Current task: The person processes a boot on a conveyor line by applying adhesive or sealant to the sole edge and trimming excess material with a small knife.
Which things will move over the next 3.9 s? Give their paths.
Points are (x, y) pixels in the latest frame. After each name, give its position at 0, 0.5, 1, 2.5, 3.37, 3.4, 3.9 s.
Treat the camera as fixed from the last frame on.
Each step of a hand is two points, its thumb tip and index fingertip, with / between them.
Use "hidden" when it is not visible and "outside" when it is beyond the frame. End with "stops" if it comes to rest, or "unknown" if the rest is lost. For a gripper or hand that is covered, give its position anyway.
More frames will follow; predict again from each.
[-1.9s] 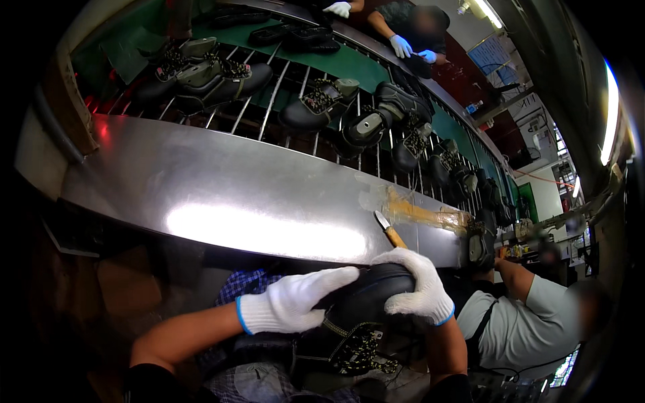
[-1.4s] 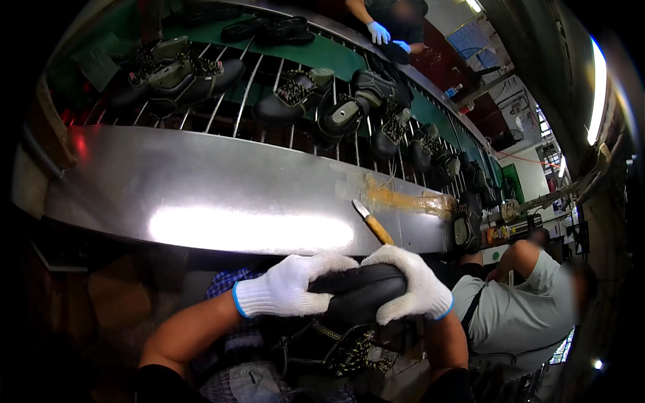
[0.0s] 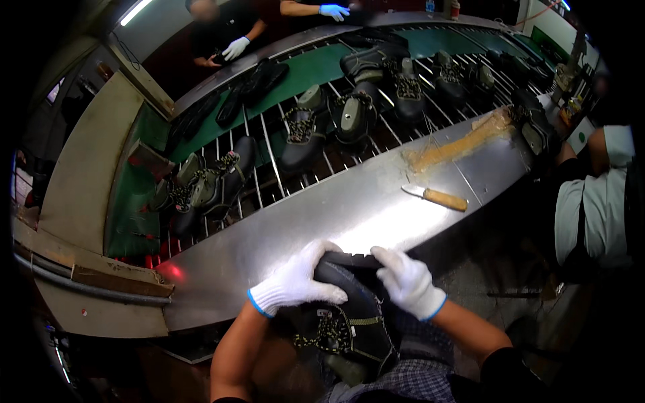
black boot with sole: (351, 312) (357, 312) (358, 323) (357, 327) (350, 303) (355, 307) (363, 312)
left hand: (346, 299)/(340, 252) (349, 283)/(345, 243) (358, 259)/(353, 259) (314, 252)/(331, 250) (277, 252)/(314, 249) (297, 253)/(326, 256) (354, 254)/(364, 265)
right hand: (377, 272)/(375, 245) (385, 291)/(385, 263) (371, 280)/(367, 255) (338, 269)/(323, 236) (385, 355)/(381, 291) (382, 355)/(382, 296) (373, 365)/(361, 335)

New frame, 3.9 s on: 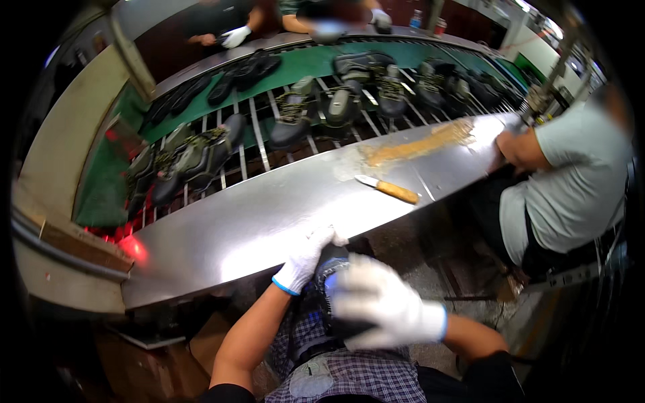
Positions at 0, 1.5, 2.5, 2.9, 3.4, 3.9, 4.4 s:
black boot with sole: (338, 287) (307, 313) (310, 300) (303, 292) (308, 296) (314, 301) (291, 273)
left hand: (331, 229)/(339, 241) (322, 311)/(283, 276) (325, 343)/(302, 322) (317, 331)/(291, 312) (315, 339)/(292, 314) (309, 343)/(282, 272) (244, 228)/(265, 224)
right hand: (352, 337)/(340, 303) (307, 313)/(295, 269) (328, 344)/(323, 311) (319, 334)/(311, 297) (319, 342)/(319, 306) (324, 345)/(331, 272) (318, 310)/(298, 257)

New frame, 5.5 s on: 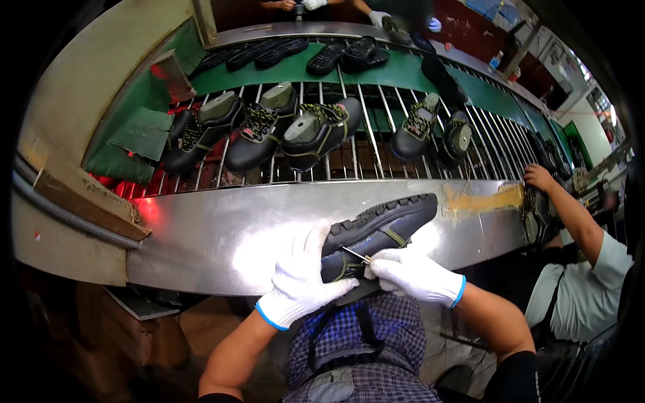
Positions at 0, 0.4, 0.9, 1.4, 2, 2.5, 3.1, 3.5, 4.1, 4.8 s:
black boot with sole: (373, 237) (372, 235) (376, 231) (367, 222) (362, 223) (362, 223) (360, 227) (357, 230) (344, 229) (327, 231)
wooden-handled knife: (365, 258) (324, 286) (411, 233) (368, 234) (389, 225) (386, 227) (379, 225) (377, 212) (380, 240) (321, 264)
left hand: (349, 283)/(322, 221) (337, 270)/(320, 229) (342, 279)/(335, 209) (338, 270)/(333, 211) (361, 245)/(342, 181) (363, 246)/(346, 184) (357, 245)/(346, 185) (346, 243)/(343, 186) (321, 270)/(306, 214) (312, 279)/(270, 225)
right hand: (372, 268)/(376, 277) (330, 296)/(346, 283) (411, 249)/(425, 239) (373, 252)/(389, 246) (395, 239)/(409, 234) (386, 240)/(396, 230) (387, 239)/(401, 233) (382, 236)/(393, 231) (382, 259)/(399, 248) (315, 275)/(336, 264)

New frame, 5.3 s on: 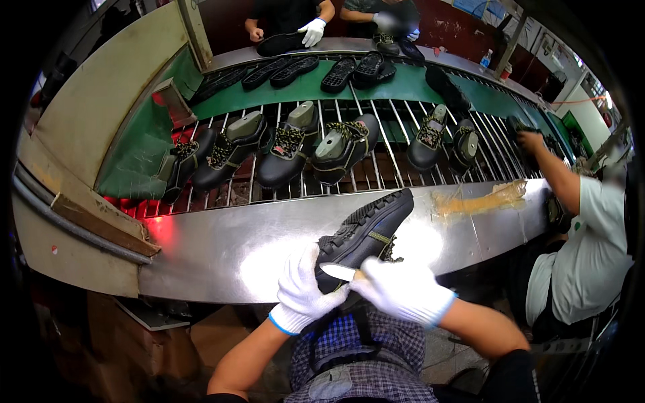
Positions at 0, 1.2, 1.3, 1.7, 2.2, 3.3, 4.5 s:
black boot with sole: (365, 234) (354, 230) (357, 234) (348, 236) (354, 240) (342, 250) (339, 248)
wooden-handled knife: (349, 274) (342, 259) (349, 269) (373, 244) (408, 217) (368, 248) (356, 263)
left hand: (344, 283)/(314, 246) (334, 283)/(315, 232) (335, 282)/(315, 234) (325, 287)/(308, 232) (382, 231)/(366, 190) (348, 274)/(345, 211) (343, 266)/(349, 213)
right hand: (354, 288)/(376, 275) (346, 272)/(366, 268) (349, 281)/(369, 275) (376, 259)/(389, 251) (400, 229)/(412, 216) (364, 260)/(366, 267) (344, 286)/(356, 279)

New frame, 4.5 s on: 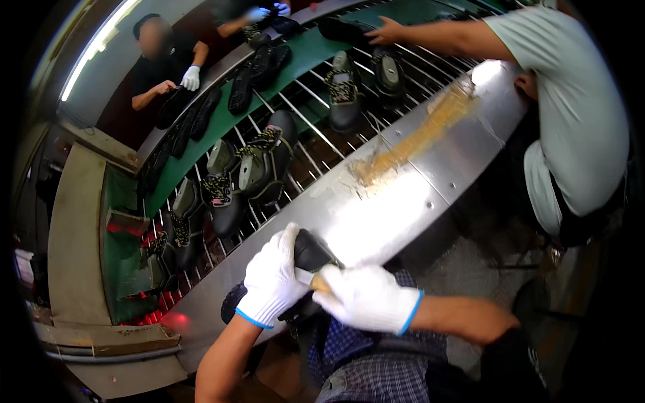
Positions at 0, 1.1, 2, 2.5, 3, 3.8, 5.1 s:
black boot with sole: (304, 267) (299, 273) (302, 270) (298, 267) (299, 262) (291, 280) (331, 247)
wooden-handled knife: (314, 281) (308, 289) (273, 318) (256, 326) (313, 262) (349, 232) (349, 232)
left hand: (319, 279)/(293, 231) (260, 303)/(247, 267) (262, 307)/(241, 278) (262, 308)/(240, 281) (284, 290)/(253, 249) (315, 333)/(303, 315) (270, 341)/(243, 315)
right hand: (320, 303)/(333, 289) (321, 303)/(327, 279) (285, 329)/(297, 311) (269, 335)/(278, 321) (321, 276)/(332, 255) (305, 268)/(298, 259) (364, 253)/(335, 249)

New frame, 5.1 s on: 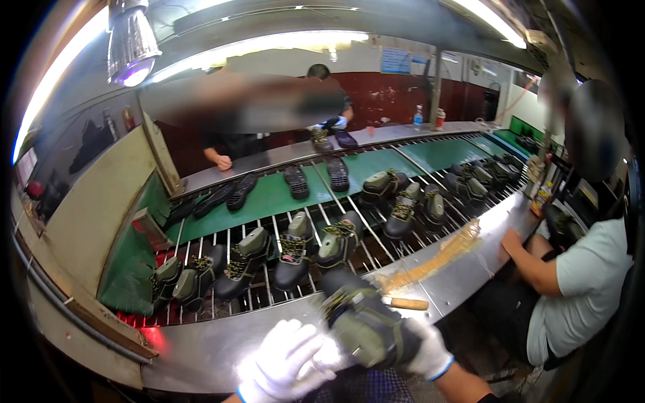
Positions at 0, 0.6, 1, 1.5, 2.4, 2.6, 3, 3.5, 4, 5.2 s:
black boot with sole: (365, 322) (457, 178) (457, 178) (457, 178) hidden hidden hidden hidden hidden hidden
black rubber sole: (296, 182) (296, 182) (294, 180) (289, 175) (182, 355) stops
black rubber sole: (338, 173) (338, 173) (337, 173) (322, 186) (275, 334) (275, 334) (273, 337) (275, 338) (329, 380) (332, 380)
black boot upper on last: (433, 208) (433, 208) (433, 208) (433, 208) (441, 200) (445, 203) (448, 209) (429, 329) (378, 394) outside
left hand: (325, 372)/(320, 341) (297, 217)/(301, 201) (297, 210)/(293, 201) (276, 172)/(278, 171) (234, 384)/(218, 369) (242, 373)/(228, 353) (262, 313)/(243, 302) (253, 293)/(263, 290) (328, 382)/(321, 349) outside/(334, 367)
right hand: (412, 316)/(386, 314) (383, 174)/(387, 157) (344, 191)/(342, 187) (331, 188)/(335, 188) (430, 217)/(454, 210) (435, 211)/(451, 207) (453, 209)/(451, 210) (437, 330)/(410, 328) (408, 382)/(358, 398) (375, 402)/outside

